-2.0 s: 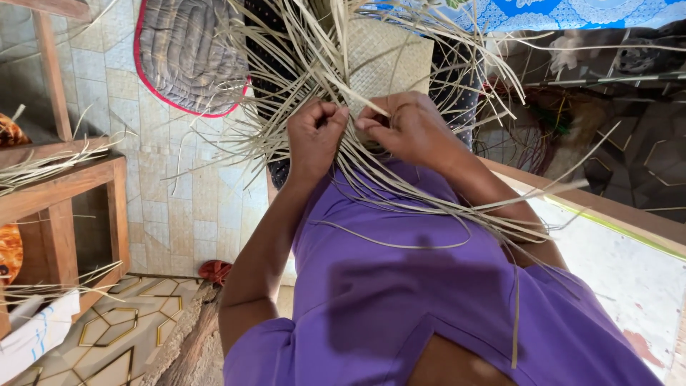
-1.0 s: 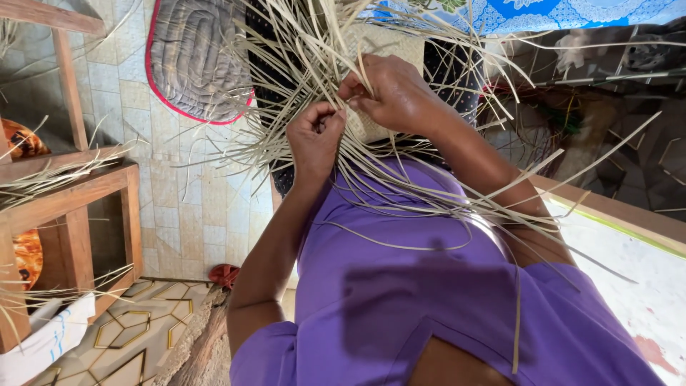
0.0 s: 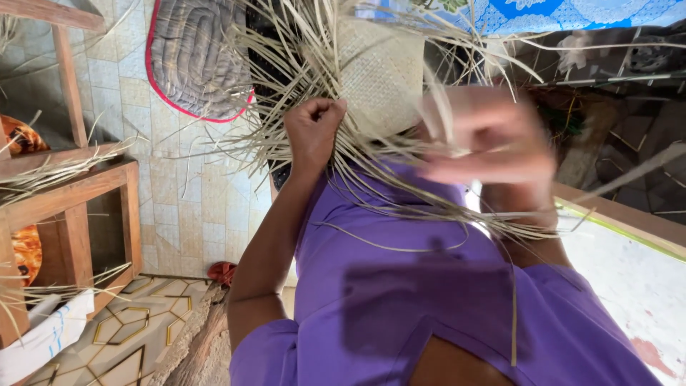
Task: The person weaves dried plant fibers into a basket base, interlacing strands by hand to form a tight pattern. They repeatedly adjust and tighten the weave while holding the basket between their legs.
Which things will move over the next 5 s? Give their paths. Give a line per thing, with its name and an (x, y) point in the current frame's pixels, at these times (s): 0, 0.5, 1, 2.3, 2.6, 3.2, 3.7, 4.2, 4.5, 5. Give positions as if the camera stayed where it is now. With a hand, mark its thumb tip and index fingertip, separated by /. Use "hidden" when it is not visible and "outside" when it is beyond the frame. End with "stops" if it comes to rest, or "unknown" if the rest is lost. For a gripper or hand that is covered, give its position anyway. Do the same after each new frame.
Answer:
left hand: (344, 102)/(344, 114) (344, 103)/(336, 118) (341, 112)/(339, 121) (344, 112)/(347, 113) (343, 109)/(345, 105) (348, 97)/(352, 97) (345, 101)/(350, 105) (300, 138)/(305, 143) (304, 136)/(309, 143) (331, 100)/(337, 114)
right hand: (434, 167)/(440, 166) (351, 145)/(352, 145) (340, 102)/(341, 99) (348, 97)/(374, 118) (348, 120)/(372, 137) (332, 110)/(333, 110) (296, 118)/(286, 111) (305, 137)/(302, 135) (274, 148)/(273, 156) (290, 176)/(279, 184)

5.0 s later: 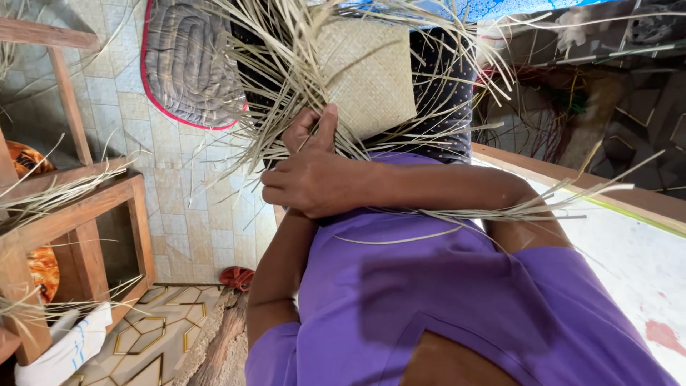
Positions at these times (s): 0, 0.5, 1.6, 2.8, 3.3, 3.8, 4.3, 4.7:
left hand: (321, 103)/(330, 116) (268, 116)/(271, 156) (322, 121)/(325, 121) (328, 122)/(333, 122) (332, 126)/(335, 128) (329, 118)/(331, 122) (331, 119)/(334, 121) (333, 113)/(333, 125)
right hand: (285, 184)/(275, 193) (337, 130)/(370, 144) (340, 121)/(339, 131) (350, 149)/(376, 162) (339, 136)/(346, 148) (316, 114)/(317, 101) (323, 118)/(332, 117) (350, 152)/(359, 154)

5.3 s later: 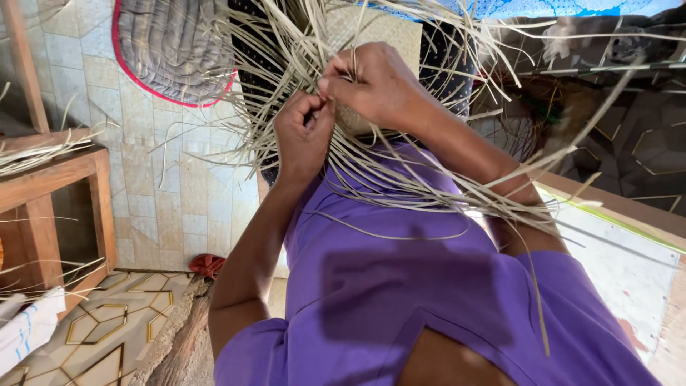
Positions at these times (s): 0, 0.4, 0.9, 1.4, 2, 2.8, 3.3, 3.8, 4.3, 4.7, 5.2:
partly woven straw basket: (364, 66) (359, 66) (360, 67) (360, 67) (358, 67) (362, 67) (359, 66) (352, 60) (374, 69) (376, 78) (367, 77)
left hand: (330, 105)/(329, 114) (326, 100)/(330, 100) (330, 101)/(332, 100) (326, 101)/(330, 106) (326, 92)/(325, 102) (339, 99)/(331, 117) (339, 97)/(334, 118) (327, 94)/(316, 78) (343, 79)/(346, 83) (347, 89)/(345, 100) (341, 97)/(334, 135)
right hand: (322, 84)/(333, 101) (336, 89)/(341, 88) (339, 87)/(330, 85) (330, 94)/(337, 89) (336, 90)/(346, 103) (464, 2)/(437, 20) (345, 89)/(335, 88) (337, 83)/(340, 93) (346, 77)/(354, 79) (243, 206)/(253, 207) (257, 271)/(269, 266)

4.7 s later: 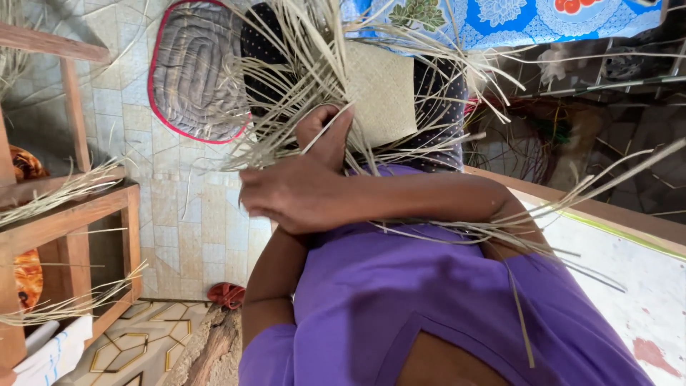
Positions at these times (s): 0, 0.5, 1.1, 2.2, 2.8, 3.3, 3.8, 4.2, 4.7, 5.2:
partly woven straw basket: (367, 94) (358, 93) (359, 88) (402, 69) (405, 77) (398, 80) (396, 78) (396, 77) (392, 81) (390, 75)
left hand: (346, 108)/(345, 118) (339, 114)/(334, 147) (327, 117)/(332, 126) (272, 127)/(268, 155) (359, 100)/(357, 106) (355, 116)/(358, 122) (357, 126)/(362, 126) (354, 126)/(361, 124) (360, 132)/(360, 129) (357, 117)/(360, 116)
right hand: (250, 202)/(259, 204) (263, 264)/(273, 260) (393, 77)/(411, 79) (453, 54)/(434, 28) (453, 64)/(437, 51) (447, 55)/(460, 38) (355, 118)/(350, 108) (361, 124)/(358, 120) (364, 137)/(362, 147) (368, 130)/(378, 132)

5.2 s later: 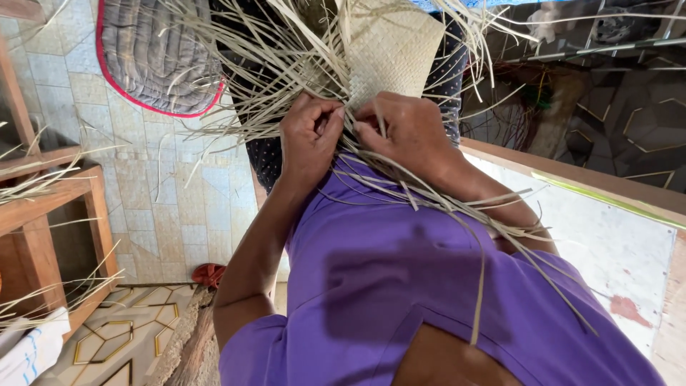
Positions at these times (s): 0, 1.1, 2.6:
right hand: (353, 126)/(364, 127) (344, 96)/(347, 97) (342, 94)/(349, 112)

